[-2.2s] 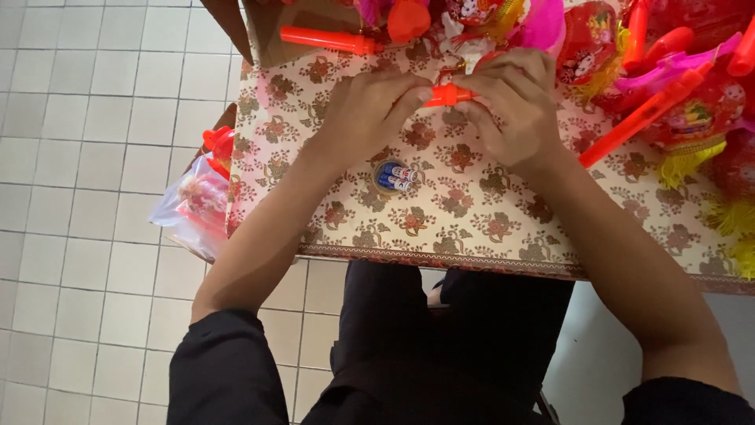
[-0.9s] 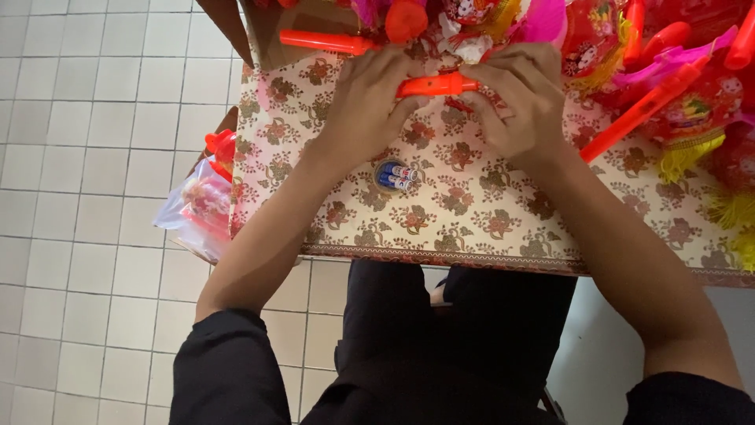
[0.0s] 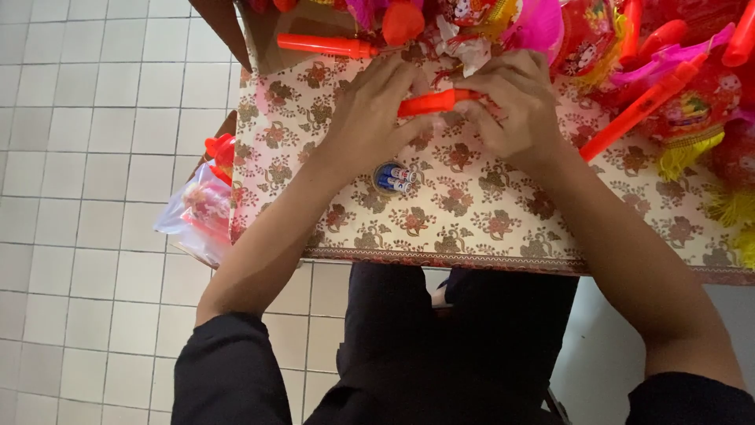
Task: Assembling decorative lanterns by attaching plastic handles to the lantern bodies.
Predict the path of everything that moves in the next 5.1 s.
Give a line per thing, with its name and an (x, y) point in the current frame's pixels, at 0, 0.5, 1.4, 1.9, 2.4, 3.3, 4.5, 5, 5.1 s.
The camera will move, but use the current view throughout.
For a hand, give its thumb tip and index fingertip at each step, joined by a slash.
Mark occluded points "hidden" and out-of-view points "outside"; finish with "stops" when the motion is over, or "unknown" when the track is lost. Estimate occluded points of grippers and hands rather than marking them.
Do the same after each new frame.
red lantern with pink top and yellow tassels: (578, 35) (578, 35) (546, 33) (529, 42) (401, 30) (421, 41) (445, 93) (437, 111) (435, 111)
orange-red plastic lantern handle: (427, 104) (439, 104) (397, 66) (378, 68) (300, 35) (322, 18) (402, 58) (383, 43) (381, 40)
crumpled white tissue: (465, 50) (465, 50) (465, 50) (465, 50) (465, 50) (480, 77) (475, 96) (468, 85) (465, 88)
left hand: (442, 119)/(423, 86) (446, 114)/(430, 93) (404, 83)/(393, 67) (440, 123)/(390, 28) (390, 65)/(332, 17) (397, 65)/(343, 7) (447, 121)/(412, 60) (426, 96)/(401, 53) (423, 92)/(398, 47)
right hand: (459, 99)/(462, 85) (473, 96)/(474, 89) (518, 47)/outside (485, 50)/(556, 1) (478, 81)/(481, 32) (490, 71)/(476, 72) (457, 102)/(466, 51) (465, 94)/(472, 93) (461, 101)/(459, 79)

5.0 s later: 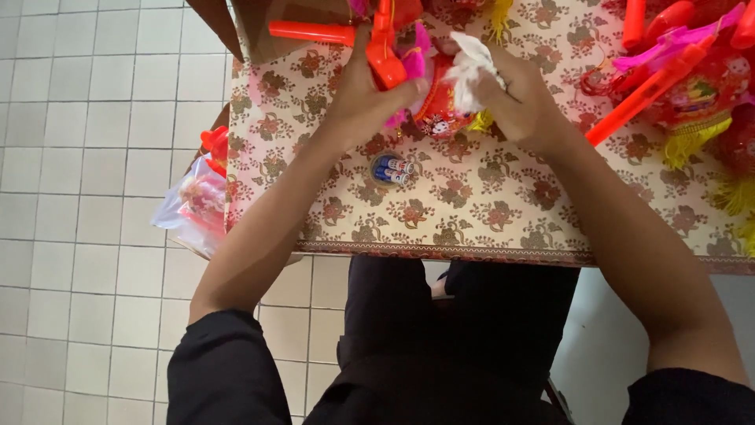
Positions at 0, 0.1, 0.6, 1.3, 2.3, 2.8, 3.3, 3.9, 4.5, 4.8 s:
red lantern with pink top and yellow tassels: (439, 100) (436, 101) (436, 86) (446, 83) (452, 65) (452, 71) (446, 87) (434, 70) (459, 66) (446, 58)
orange-red plastic lantern handle: (382, 29) (380, 27) (367, 25) (379, 37) (402, 133) (408, 143) (400, 151) (400, 142) (400, 97) (406, 102)
crumpled white tissue: (472, 71) (470, 73) (455, 115) (442, 101) (461, 123) (474, 130) (515, 124) (495, 131) (564, 55) (487, 62)
left hand: (427, 84)/(401, 40) (424, 81)/(398, 33) (411, 64)/(401, 80) (427, 80)/(413, 73) (391, 52)/(415, 76) (389, 51)/(437, 74) (394, 53)/(448, 86) (376, 56)/(424, 55) (451, 133)/(422, 86) (456, 132)/(430, 94)
right hand: (468, 82)/(475, 81) (463, 90)/(461, 66) (440, 122)/(445, 45) (426, 106)/(454, 56) (455, 128)/(489, 14) (486, 96)/(504, 48) (519, 125)/(515, 118) (505, 68)/(486, 61) (578, 66)/(561, 61) (495, 78)/(486, 79)

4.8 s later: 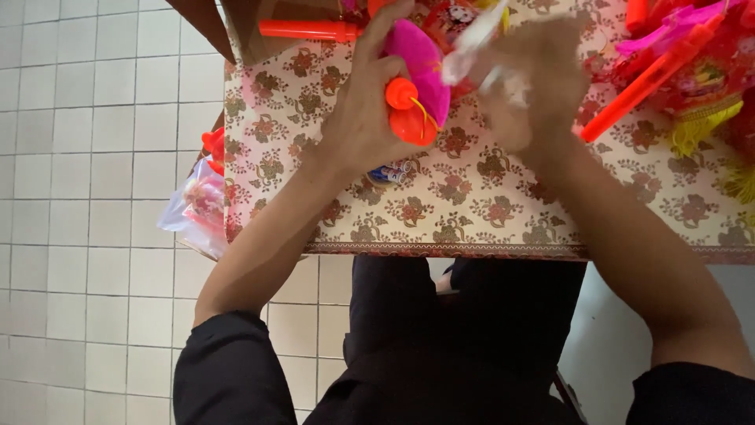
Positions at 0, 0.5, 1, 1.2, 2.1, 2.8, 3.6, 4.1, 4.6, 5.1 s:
red lantern with pink top and yellow tassels: (439, 47) (451, 58) (458, 103) (465, 103) (449, 78) (441, 38) (440, 41) (453, 49) (472, 64) (522, 40)
orange-red plastic lantern handle: (400, 94) (399, 118) (425, 146) (431, 149) (401, 110) (378, 76) (380, 89) (360, 84) (373, 71) (350, 69)
crumpled white tissue: (480, 50) (510, 28) (473, 36) (474, 40) (458, 33) (464, 71) (448, 86) (456, 76) (463, 66) (470, 58)
left hand: (453, 123)/(423, 85) (443, 106)/(417, 93) (442, 125)/(465, 73) (441, 124)/(463, 67) (451, 137)/(426, 106) (441, 113)/(410, 71) (396, 65)/(390, 41) (398, 76)/(384, 55) (425, 87)/(400, 42) (342, 43)/(343, 2)
right hand: (491, 65)/(481, 67) (512, 49)/(513, 38) (498, 88)/(471, 60) (503, 96)/(480, 76) (493, 55)/(474, 33) (465, 77)/(465, 82) (471, 83)/(473, 89) (493, 53)/(500, 57) (559, 14)/(514, 2) (554, 60)/outside

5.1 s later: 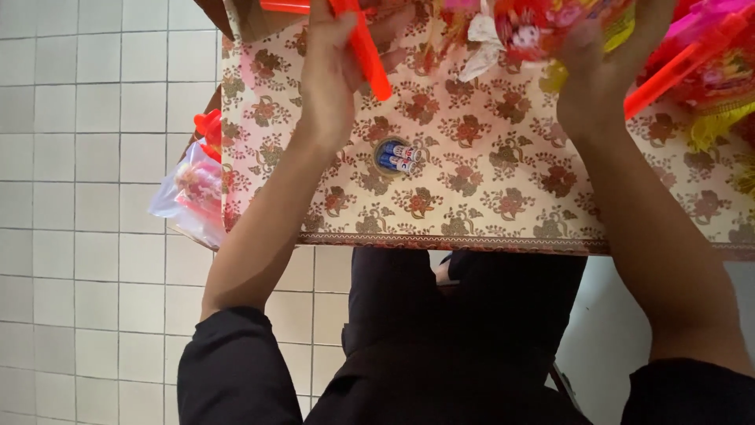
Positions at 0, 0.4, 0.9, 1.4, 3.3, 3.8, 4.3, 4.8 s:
red lantern with pink top and yellow tassels: (549, 24) (551, 14) (547, 16) (547, 18) hidden outside outside outside
orange-red plastic lantern handle: (363, 50) (364, 45) (357, 38) (375, 30) hidden outside outside outside
left hand: (356, 20)/outside outside/(383, 20) outside/(369, 44) (380, 30)/outside unknown
right hand: (581, 47)/outside (524, 16)/outside (524, 17)/outside (495, 32)/outside unknown

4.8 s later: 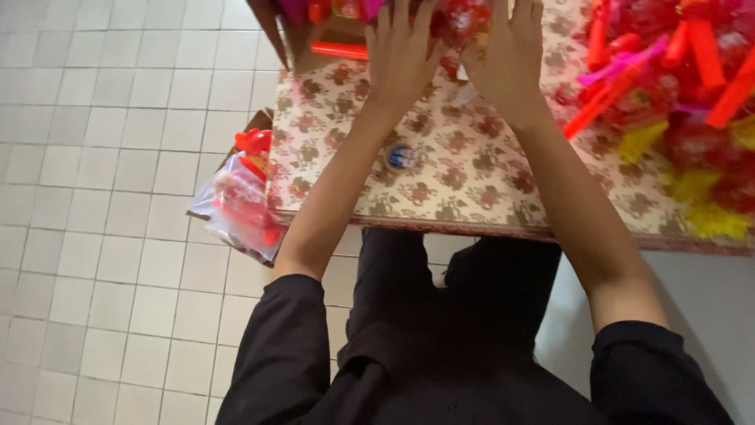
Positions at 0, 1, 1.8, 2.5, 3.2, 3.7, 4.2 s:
crumpled white tissue: (464, 85) (464, 85) (464, 85) (464, 85) (454, 96) (454, 127) (454, 127)
red lantern with pink top and yellow tassels: (462, 21) hidden (522, 51) (494, 43) (489, 40) hidden hidden
orange-red plastic lantern handle: hidden hidden (406, 63) (404, 52) (398, 55) (422, 70) (418, 68)
left hand: (439, 35)/outside (377, 55)/(368, 19) (412, 67)/(416, 23) (404, 65)/(397, 35) (409, 58)/(409, 36) (407, 80)/(420, 58) (386, 77)/(413, 52)

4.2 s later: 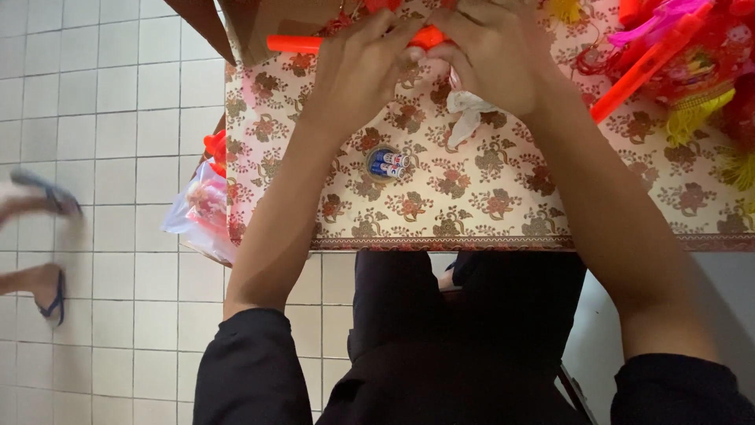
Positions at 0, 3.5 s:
left hand: (387, 49)/(420, 18) (406, 34)/(425, 46)
right hand: (424, 41)/(427, 26) (483, 14)/outside

